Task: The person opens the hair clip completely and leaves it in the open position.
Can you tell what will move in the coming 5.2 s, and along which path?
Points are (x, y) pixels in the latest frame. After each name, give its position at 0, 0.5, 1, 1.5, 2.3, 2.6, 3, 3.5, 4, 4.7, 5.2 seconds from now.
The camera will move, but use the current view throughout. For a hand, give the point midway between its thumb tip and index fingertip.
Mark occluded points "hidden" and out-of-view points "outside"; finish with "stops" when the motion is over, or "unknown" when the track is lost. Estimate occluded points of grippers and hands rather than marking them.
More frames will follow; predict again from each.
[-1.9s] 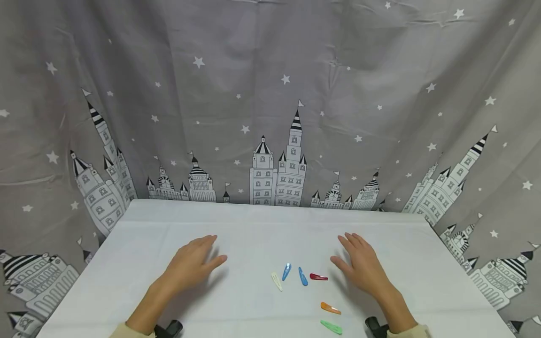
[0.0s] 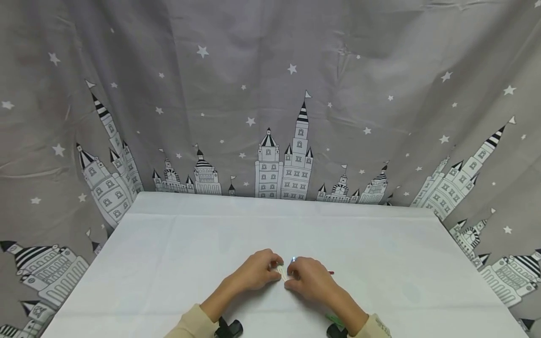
white snap hair clip: (281, 274) (283, 276) (286, 276) (285, 275) (285, 276) (284, 275) (277, 271) (269, 279) (267, 291) (265, 299) (262, 296)
left hand: (271, 270) (271, 274) (269, 275) (269, 276) (269, 276) (269, 273) (263, 270) (255, 279) (254, 292) (251, 301) (248, 298)
right hand: (276, 279) (279, 279) (280, 278) (276, 276) (280, 278) (280, 275) (271, 272) (263, 281) (261, 293) (259, 300) (256, 298)

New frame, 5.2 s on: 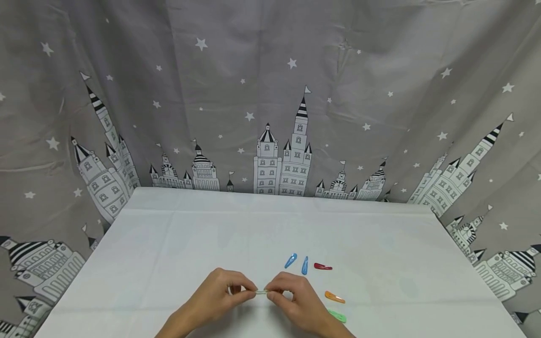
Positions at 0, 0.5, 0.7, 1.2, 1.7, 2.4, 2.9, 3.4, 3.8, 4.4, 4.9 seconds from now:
white snap hair clip: (261, 292) (258, 280) (256, 276) (255, 263) (260, 262) (259, 263) (258, 264) (258, 265) (258, 265) (260, 264) hidden
left hand: (248, 293) (242, 282) (240, 278) (239, 264) (244, 264) (242, 263) (242, 264) (242, 264) (242, 265) (246, 259) (267, 256)
right hand: (255, 293) (253, 279) (252, 274) (251, 261) (255, 260) (255, 263) (255, 263) (255, 263) (254, 261) (264, 257) (284, 255)

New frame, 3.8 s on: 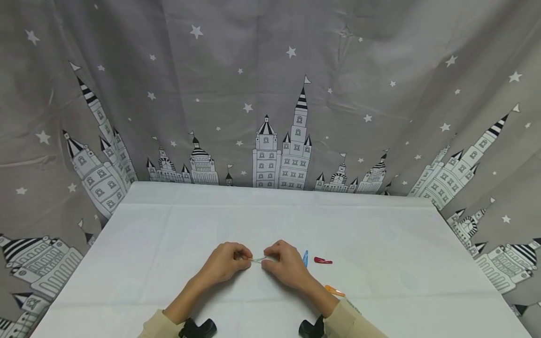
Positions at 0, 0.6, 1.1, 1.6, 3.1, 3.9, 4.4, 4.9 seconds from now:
left hand: (241, 260) (245, 255) (267, 251) (276, 252) stops
right hand: (254, 257) (263, 253) (283, 250) (287, 247) (287, 254) stops

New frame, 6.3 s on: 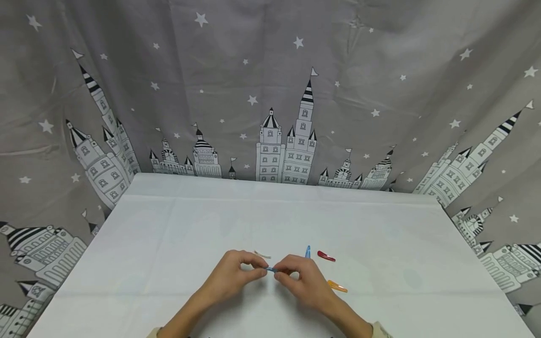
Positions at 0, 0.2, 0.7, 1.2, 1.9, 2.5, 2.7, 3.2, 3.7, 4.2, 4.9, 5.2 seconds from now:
blue snap hair clip: (270, 269) (271, 272) (271, 278) (272, 284) (268, 284) (265, 271) (262, 271) stops
left hand: (259, 271) (259, 273) (258, 281) (257, 287) (254, 285) (252, 272) (250, 270) (246, 267) (247, 267) (249, 268) stops
right hand: (264, 273) (264, 274) (265, 280) (264, 285) (261, 285) (258, 275) (256, 273) (251, 270) (254, 269) stops

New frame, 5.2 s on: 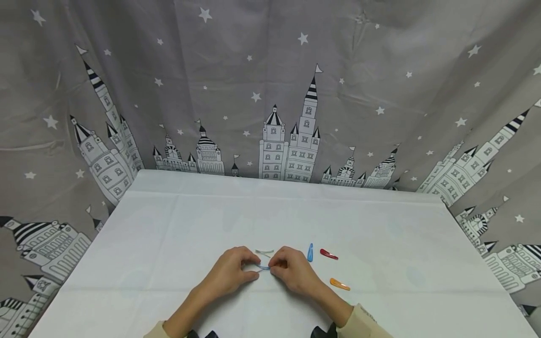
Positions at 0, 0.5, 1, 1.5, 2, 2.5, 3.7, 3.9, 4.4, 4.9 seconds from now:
left hand: (250, 269) (250, 268) (250, 268) (250, 265) (252, 260) (260, 253) (301, 244) (300, 243) (300, 245) (296, 248)
right hand: (261, 268) (260, 269) (260, 268) (261, 267) (273, 262) (292, 264) (304, 258) (303, 259) (305, 259) (307, 257)

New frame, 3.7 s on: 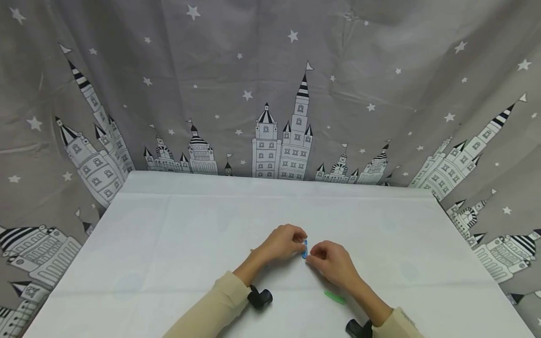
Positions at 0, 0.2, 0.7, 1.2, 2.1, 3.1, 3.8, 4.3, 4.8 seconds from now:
blue snap hair clip: (305, 250) (305, 249) (305, 249) (306, 250) (306, 251) (303, 251) (290, 256) (288, 261) (288, 268)
left hand: (295, 242) (294, 241) (294, 243) (291, 246) (290, 249) (286, 250) (276, 258) (274, 262) (275, 268)
right hand: (298, 256) (297, 256) (299, 256) (302, 255) (301, 256) (296, 254) (283, 258) (280, 263) (282, 269)

